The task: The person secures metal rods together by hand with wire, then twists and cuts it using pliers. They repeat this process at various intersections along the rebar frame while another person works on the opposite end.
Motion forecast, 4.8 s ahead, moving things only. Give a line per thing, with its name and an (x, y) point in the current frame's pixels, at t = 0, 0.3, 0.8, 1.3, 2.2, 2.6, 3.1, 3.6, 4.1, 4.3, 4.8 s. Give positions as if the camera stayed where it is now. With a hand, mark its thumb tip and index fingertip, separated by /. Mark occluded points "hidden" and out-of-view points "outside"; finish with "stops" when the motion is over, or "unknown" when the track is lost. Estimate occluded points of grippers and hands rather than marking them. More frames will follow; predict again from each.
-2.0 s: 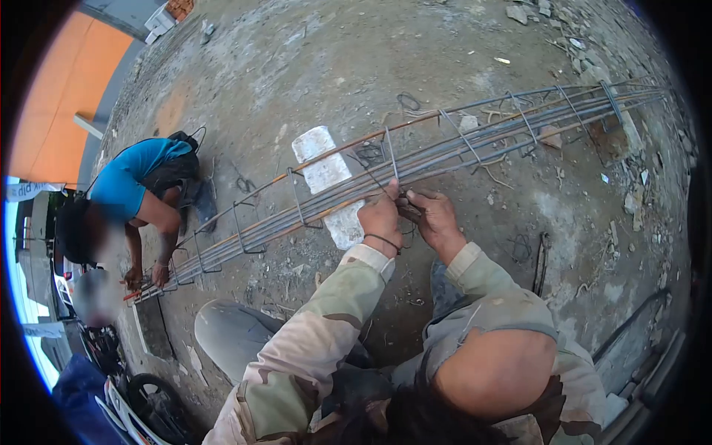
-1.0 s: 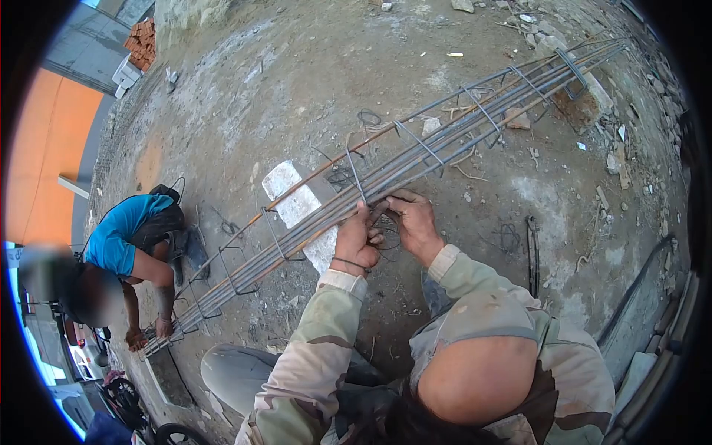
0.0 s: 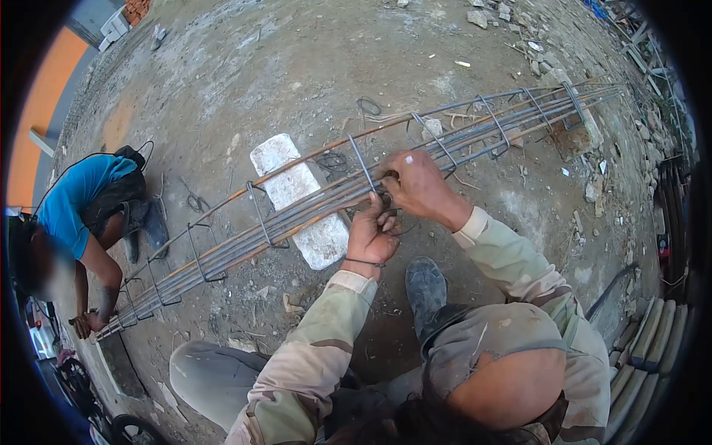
length of thin tie wire: (388, 205) (389, 209) (401, 246) (403, 232) (391, 250) (398, 226) (403, 220) (408, 213) (412, 214) (413, 209) (422, 227)
left hand: (373, 191)/(382, 194) (370, 193)/(374, 195) (374, 193)/(380, 198) (373, 196)/(378, 193) (377, 212)/(370, 205) (394, 212)/(401, 212) (410, 214)/(402, 212) (370, 179)/(371, 163) (383, 185)/(353, 136) (382, 196)/(362, 142) (369, 179)/(365, 144)
right hand: (388, 185)/(383, 177) (392, 210)/(395, 196) (417, 280)/(413, 281) (393, 195)/(399, 187) (388, 205)/(391, 203) (379, 221)/(389, 213) (380, 206)/(376, 204) (384, 200)/(380, 205) (384, 199)/(381, 204) (389, 203)/(388, 206) (506, 280)/(521, 275)

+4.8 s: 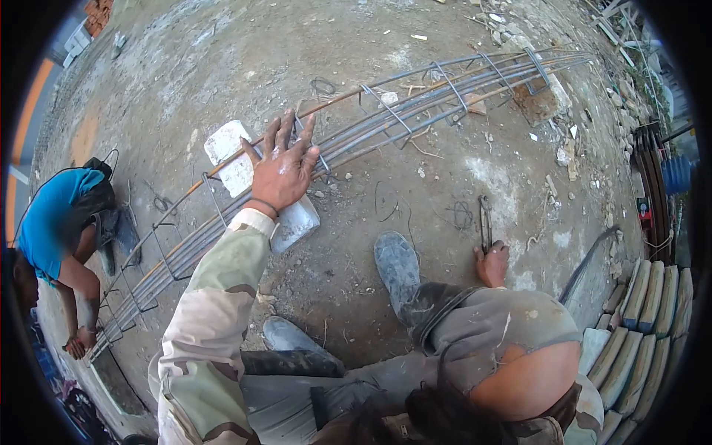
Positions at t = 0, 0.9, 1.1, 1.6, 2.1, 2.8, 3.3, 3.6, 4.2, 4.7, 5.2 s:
long steel pliers: (486, 228) (368, 240) (373, 242) (352, 240) (358, 230) (359, 219) (381, 176) (370, 200) (367, 214) (379, 183) (374, 211)
length of thin tie wire: (380, 199) (380, 199) (380, 199) (380, 199) (372, 187) (383, 208) (411, 192) (389, 189) (385, 222) (416, 196) (395, 188)
right hand: (481, 249)/(495, 242) (378, 251)/(383, 260) (376, 250)/(379, 252) (355, 241)/(352, 233) (360, 234)/(378, 249) (393, 239)/(405, 232) (419, 181)/(430, 173) (412, 216)/(422, 205) (395, 246)/(404, 233) (426, 203)/(425, 179) (405, 242)/(421, 231)

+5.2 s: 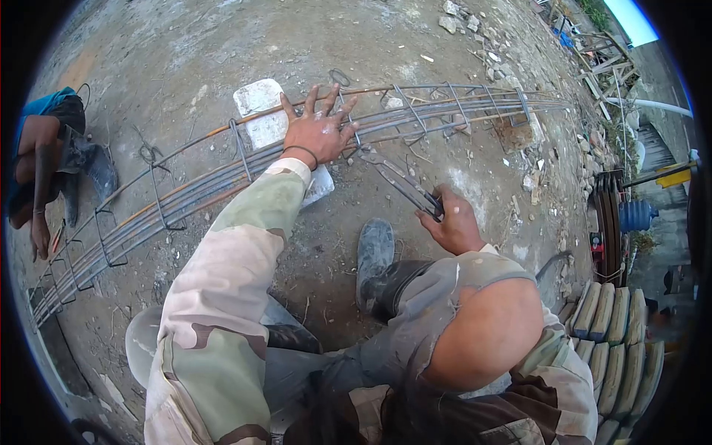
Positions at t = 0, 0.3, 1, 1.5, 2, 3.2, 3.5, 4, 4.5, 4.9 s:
long steel pliers: (402, 181) (401, 171) (400, 166) (403, 173) (409, 191) (468, 213) (460, 213) stops
length of thin tie wire: (407, 172) (407, 188) (431, 160) (409, 162) (389, 201) (466, 205) (463, 153) (420, 183) (426, 173) (383, 206)
right hand: (420, 213)/(432, 206) (433, 197)/(441, 184) (434, 191)/(439, 176) (430, 202)/(441, 185) (431, 230)/(423, 248) (478, 229)/(480, 222) (489, 142)/(470, 146) (450, 200)/(433, 204) (494, 201)/(482, 201) (487, 241)/(449, 223)

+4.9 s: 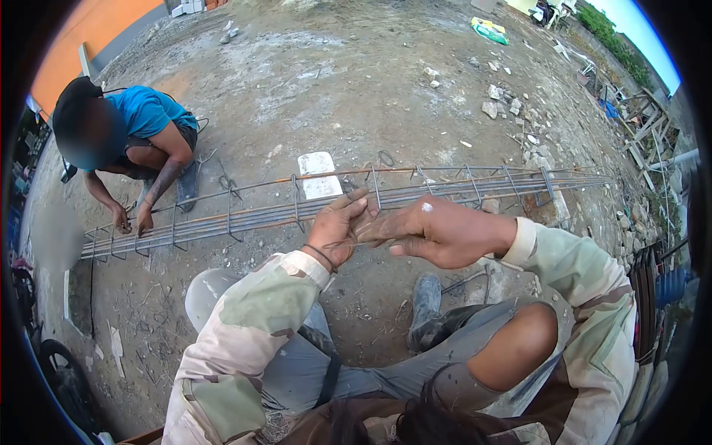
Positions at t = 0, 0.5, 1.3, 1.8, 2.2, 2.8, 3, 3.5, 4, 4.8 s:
length of thin tie wire: (363, 238) (353, 193) (354, 161) (355, 162) (360, 162) (375, 167) (362, 158) (367, 142) stops
left hand: (360, 198)/(363, 190) (352, 191)/(354, 191) (353, 186)/(359, 187) (356, 179)/(361, 174) (361, 176)/(368, 173) (371, 174)/(373, 175) (370, 174)/(363, 170) (364, 158)/(360, 158) stops
right hand: (396, 247)/(372, 233) (399, 135)/(396, 131) (374, 172)/(372, 163) (367, 159)/(370, 164) (365, 159)/(369, 161) (375, 161)/(377, 163) stops

